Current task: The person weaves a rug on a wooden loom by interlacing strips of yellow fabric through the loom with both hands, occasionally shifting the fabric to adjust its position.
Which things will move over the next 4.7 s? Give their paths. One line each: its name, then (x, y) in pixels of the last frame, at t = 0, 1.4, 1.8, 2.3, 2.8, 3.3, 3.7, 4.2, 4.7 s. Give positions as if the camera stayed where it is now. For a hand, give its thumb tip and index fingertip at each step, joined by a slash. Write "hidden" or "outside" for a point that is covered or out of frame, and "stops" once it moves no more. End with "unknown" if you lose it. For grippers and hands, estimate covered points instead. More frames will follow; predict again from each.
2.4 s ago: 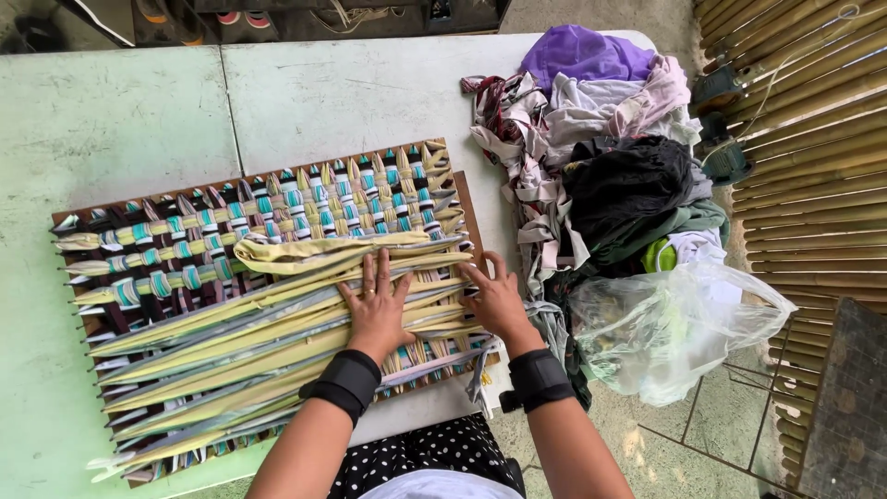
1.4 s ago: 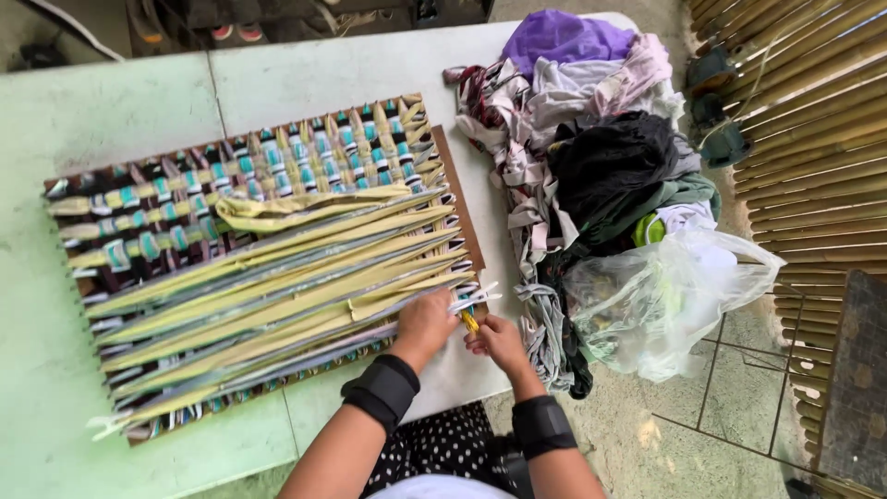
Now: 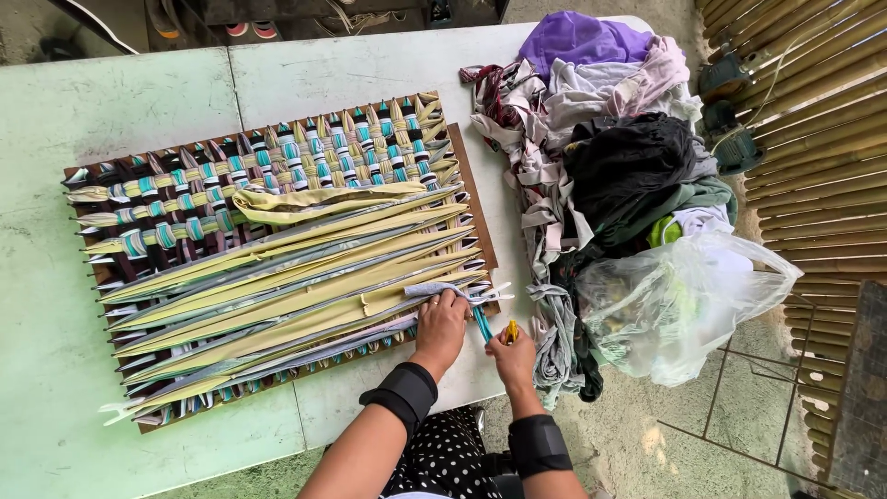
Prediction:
yellow fabric strip bundle: (319, 202) (319, 202) (319, 202) (319, 202) (319, 202) (319, 202) (319, 202) (319, 202) (303, 193)
yellow clothespin: (511, 331) (509, 320) (509, 315) (497, 322) (490, 321) stops
left hand: (463, 317)/(465, 313) (483, 326)/(487, 334) (485, 333)/(485, 336) (483, 337)/(484, 334) (470, 354)/(487, 329) (474, 362)/(488, 331) (473, 366)/(488, 336) (472, 344)/(470, 345) (382, 205)/(379, 199)
right hand: (490, 339)/(501, 341) (503, 325)/(500, 332) (511, 320)/(509, 314) (502, 332)/(509, 323) (502, 329)/(505, 321) (491, 326)/(498, 325) (489, 334)/(500, 323) (500, 314)/(513, 297) (471, 237)/(469, 226)

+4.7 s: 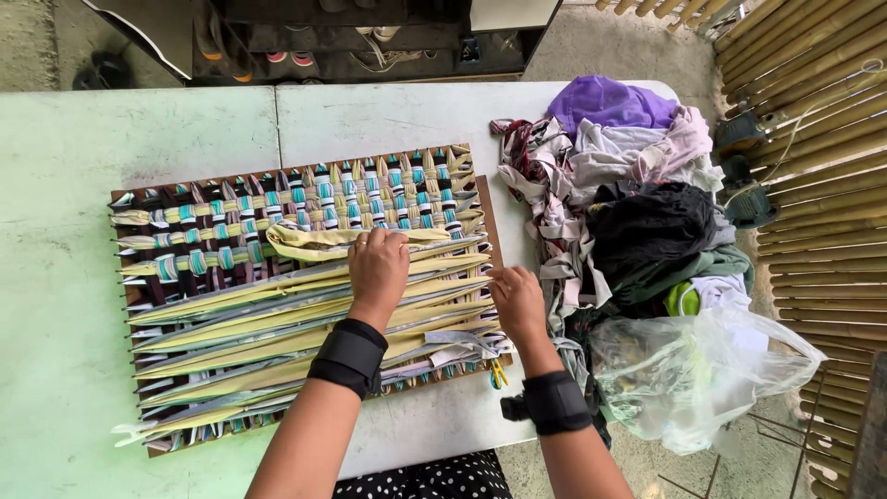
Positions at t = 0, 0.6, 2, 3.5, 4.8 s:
yellow fabric strip bundle: (340, 243) (330, 243) (286, 262) (355, 248) (341, 264)
left hand: (407, 249)/(404, 242) (394, 233)/(395, 222) (188, 279)/(176, 282) (277, 256)/(263, 256) (232, 273)/(227, 262)
right hand: (491, 285)/(490, 274) (463, 277)/(452, 258) (390, 268)/(390, 250) (484, 248)/(511, 253) (511, 244)/(518, 234)

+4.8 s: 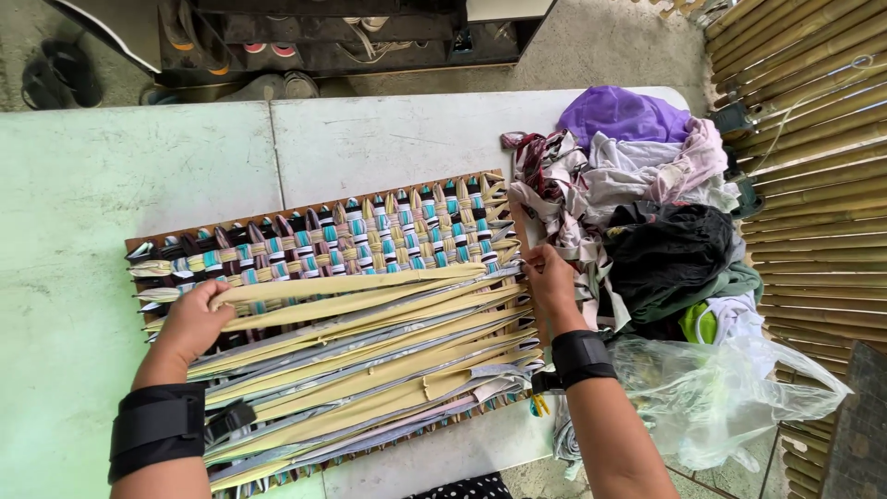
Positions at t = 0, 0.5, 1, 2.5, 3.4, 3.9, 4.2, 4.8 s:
yellow fabric strip bundle: (353, 291) (337, 296) (330, 298) (342, 295) (333, 300) (324, 304) (320, 306) (309, 302)
left hand: (240, 310)/(233, 296) (226, 313)/(216, 317) (221, 309)/(210, 316) (195, 319)/(196, 331) (177, 326)/(173, 321) (197, 326)/(189, 334) stops
right hand: (524, 265)/(530, 255) (398, 284)/(393, 278) (390, 302)/(387, 289) (513, 265)/(535, 273) (531, 258)/(529, 258) (384, 295)/(379, 289) (388, 303)/(380, 287) (333, 304)/(330, 298)

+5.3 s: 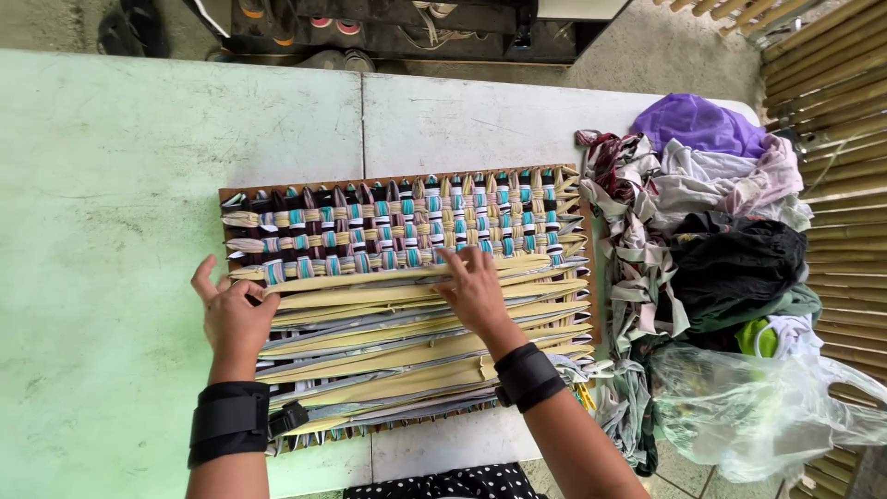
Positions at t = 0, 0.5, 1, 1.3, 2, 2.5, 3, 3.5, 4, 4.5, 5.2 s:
left hand: (273, 296)/(262, 301) (267, 299)/(258, 295) (253, 291)/(254, 305) (247, 286)/(242, 296) (253, 280)/(245, 296) (252, 284)/(243, 296) (254, 286)/(242, 290) (256, 289)/(242, 289) (252, 293)/(236, 296) stops
right hand: (434, 287)/(437, 257) (461, 267)/(464, 260) (440, 272)/(431, 245) (435, 291)/(432, 273) (415, 299)/(412, 290) (447, 276)/(449, 276) (497, 283)/(504, 279) (567, 264)/(576, 266) (600, 264)/(612, 257) (589, 253)/(594, 252) (522, 270)/(518, 265)

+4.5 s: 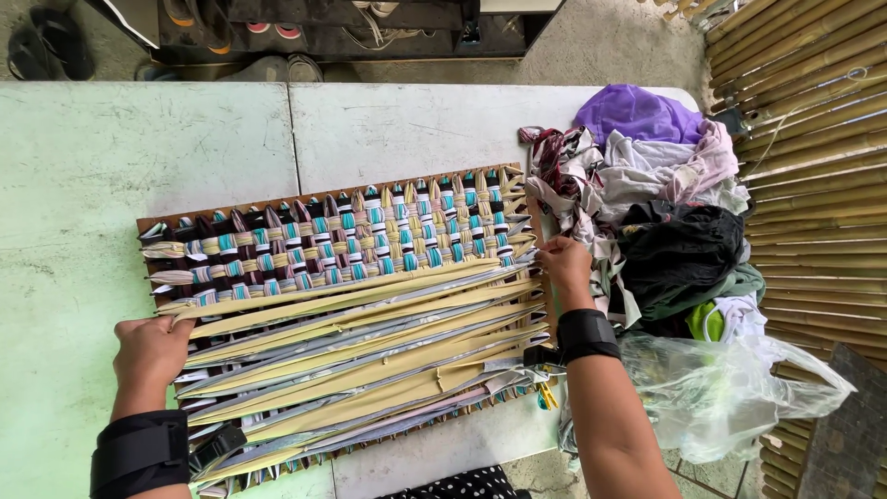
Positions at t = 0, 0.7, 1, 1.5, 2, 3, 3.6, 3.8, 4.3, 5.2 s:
left hand: (190, 319)/(174, 324) (195, 317)/(178, 322) (196, 316)/(177, 321) (197, 316)/(180, 321) (196, 317)/(177, 320) (196, 319)/(178, 318) (187, 320)/(172, 320) (184, 321)/(171, 321) (180, 319)/(169, 320) (168, 328)/(158, 324)
right hand: (539, 251)/(544, 250) (467, 274)/(463, 270) (471, 287)/(473, 283) (475, 275)/(465, 262) (460, 263)/(458, 261) (480, 270)/(488, 272) (515, 277)/(517, 273) (522, 278)/(525, 276) (510, 277)/(510, 268) (524, 279)/(525, 274)

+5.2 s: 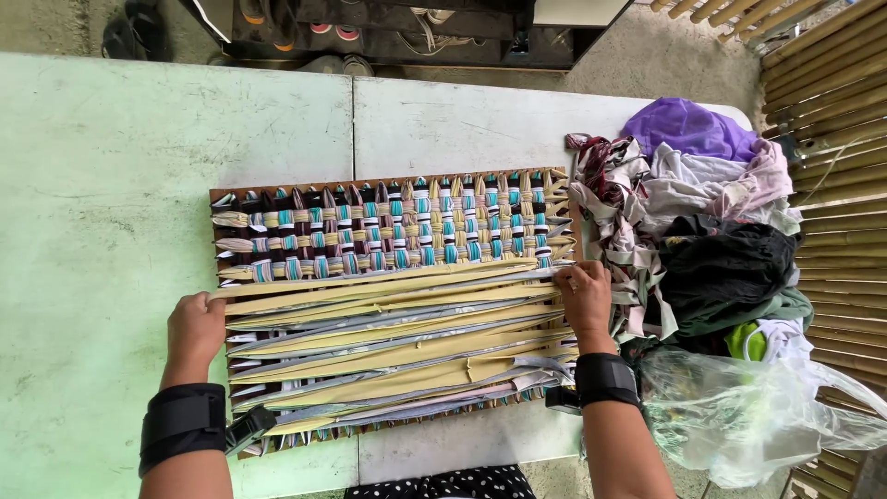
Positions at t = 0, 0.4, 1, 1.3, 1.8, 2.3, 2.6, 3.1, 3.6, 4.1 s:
left hand: (216, 296)/(208, 292) (227, 297)/(220, 295) (226, 295)/(213, 289) (223, 291)/(218, 294) (220, 288)/(222, 300) (223, 291)/(222, 298) (226, 298)/(231, 297) (227, 296)/(227, 295) (233, 294)/(225, 300) (234, 294)/(225, 310)
right hand: (559, 279)/(561, 274) (527, 259)/(525, 251) (509, 279)/(513, 262) (513, 280)/(509, 276) (495, 283)/(494, 280) (510, 281)/(508, 275) (543, 271)/(543, 268) (521, 271)/(518, 266) (518, 268)/(515, 262) (493, 271)/(489, 263)

